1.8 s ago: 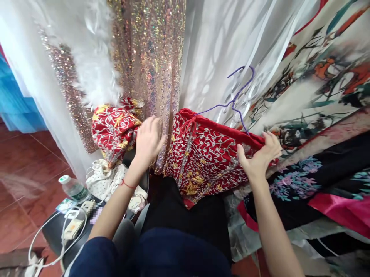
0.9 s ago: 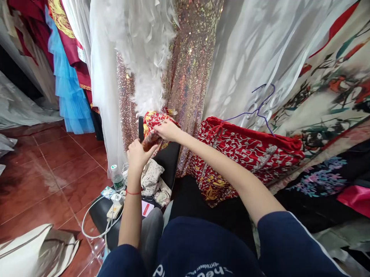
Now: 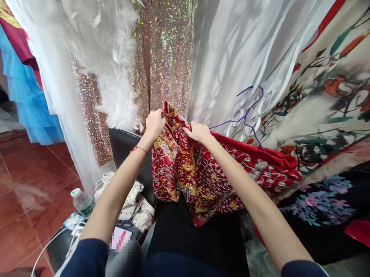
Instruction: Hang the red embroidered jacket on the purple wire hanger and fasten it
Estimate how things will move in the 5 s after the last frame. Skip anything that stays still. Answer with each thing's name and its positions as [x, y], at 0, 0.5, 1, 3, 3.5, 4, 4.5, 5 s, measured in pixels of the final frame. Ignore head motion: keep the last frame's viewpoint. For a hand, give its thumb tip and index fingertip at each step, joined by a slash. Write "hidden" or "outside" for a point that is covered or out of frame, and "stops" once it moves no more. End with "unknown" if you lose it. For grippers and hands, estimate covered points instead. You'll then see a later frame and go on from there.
red and gold embroidered jacket: [173, 158] [176, 157] [177, 160] [198, 163] [199, 168] [193, 161] [186, 152] [185, 154]
left hand: [163, 116]/[163, 117] [184, 113]/[178, 114] [181, 118]/[171, 114] [223, 120]/[222, 125] [228, 116]/[223, 116] [198, 170]/[190, 171] [194, 150]/[180, 139] [173, 156]/[174, 157]
right hand: [183, 128]/[190, 128] [181, 130]/[182, 125] [179, 125]/[178, 127] [248, 138]/[249, 145] [262, 142]/[258, 146] [266, 142]/[261, 146] [265, 143]/[257, 146] [262, 144]/[257, 145]

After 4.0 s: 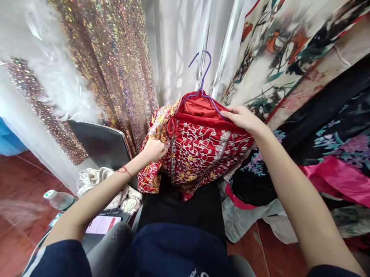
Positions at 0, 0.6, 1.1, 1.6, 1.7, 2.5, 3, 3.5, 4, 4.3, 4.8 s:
red and gold embroidered jacket: [157, 142] [151, 136] [148, 138] [150, 149] [153, 146] [154, 129] [213, 116] [236, 119] [196, 133] [188, 132] [190, 133]
left hand: [167, 150]/[161, 153] [163, 133]/[149, 124] [140, 142]/[142, 143] [155, 131]/[147, 134] [155, 122]/[147, 127] [148, 109]/[149, 112] [152, 110]/[150, 109] [146, 107]/[144, 107] [199, 135]/[190, 140] [215, 137]/[205, 141] [211, 128]/[213, 130]
right hand: [219, 113]/[217, 117] [217, 114]/[214, 118] [217, 115]/[214, 117] [225, 115]/[221, 116] [226, 114]/[222, 116] [224, 123]/[222, 126] [259, 118]/[255, 122] unknown

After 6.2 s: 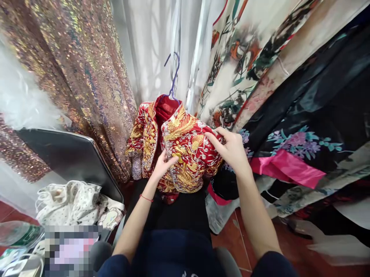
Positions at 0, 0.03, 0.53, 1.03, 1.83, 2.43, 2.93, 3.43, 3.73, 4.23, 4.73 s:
red and gold embroidered jacket: [176, 145] [176, 145] [178, 145] [172, 148] [169, 143] [164, 134] [173, 140] [173, 139] [171, 140] stops
left hand: [178, 157]/[176, 149] [178, 161]/[177, 154] [162, 145]/[162, 142] [162, 153]/[161, 155] [132, 116]/[134, 115] [120, 110]/[121, 109] [140, 116]/[139, 111] [132, 105]/[127, 115] [130, 112]/[131, 116] [129, 108]/[130, 112] [155, 159]/[152, 160]
right hand: [207, 135]/[213, 142] [207, 136]/[213, 142] [218, 131]/[221, 142] [194, 145]/[207, 138] [172, 137]/[174, 125] [162, 121]/[159, 122] [161, 128]/[159, 128] [133, 129]/[134, 132] [141, 131]/[141, 135] [158, 120]/[157, 122] [168, 147]/[165, 146]

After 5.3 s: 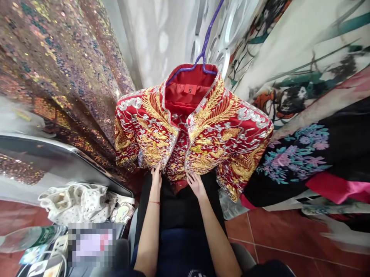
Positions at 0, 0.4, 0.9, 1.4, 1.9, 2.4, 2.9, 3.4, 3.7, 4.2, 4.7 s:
red and gold embroidered jacket: [185, 135] [184, 132] [184, 130] [186, 129] [189, 131] [191, 130] [190, 130] [191, 129] [189, 129] stops
left hand: [161, 163]/[157, 166] [168, 170]/[166, 166] [173, 176]/[172, 172] [179, 178]/[176, 171] [181, 177]/[180, 177] [179, 177]/[177, 181] stops
right hand: [192, 174]/[190, 174] [187, 174]/[188, 173] [181, 175]/[178, 176] [186, 175]/[184, 174] [181, 179]/[182, 179] stops

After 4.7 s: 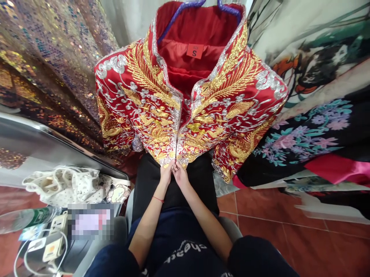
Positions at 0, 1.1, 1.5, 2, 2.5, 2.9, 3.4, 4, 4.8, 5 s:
red and gold embroidered jacket: [185, 112] [185, 111] [188, 113] [185, 112] [182, 115] [182, 115] [183, 115] [179, 117] [184, 116] [182, 116]
left hand: [175, 160]/[174, 164] [171, 162]/[170, 161] [174, 163]/[172, 161] [173, 161]/[170, 159] [168, 157]/[162, 157] [172, 143]/[175, 145] [177, 144]/[179, 143] [165, 121]/[168, 105] [151, 71]/[131, 32] [136, 55]/[135, 57]
right hand: [176, 161]/[176, 164] [171, 165]/[169, 167] [173, 163]/[175, 168] [173, 152]/[174, 161] [174, 140]/[173, 148] [173, 139]/[175, 149] [178, 100]/[166, 111] [176, 96]/[167, 109] [222, 91]/[218, 96] [246, 71]/[248, 73]

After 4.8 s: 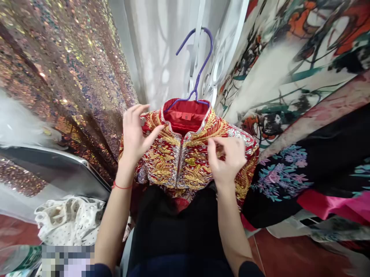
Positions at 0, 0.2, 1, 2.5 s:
red and gold embroidered jacket: [185, 154] [184, 154] [178, 149] [182, 149]
left hand: [164, 127]/[154, 110] [155, 118]/[154, 117] [152, 117]/[144, 128] [151, 120]/[146, 131]
right hand: [209, 140]/[208, 142] [224, 127]/[228, 126] [224, 124]/[226, 135] [227, 131]/[224, 134]

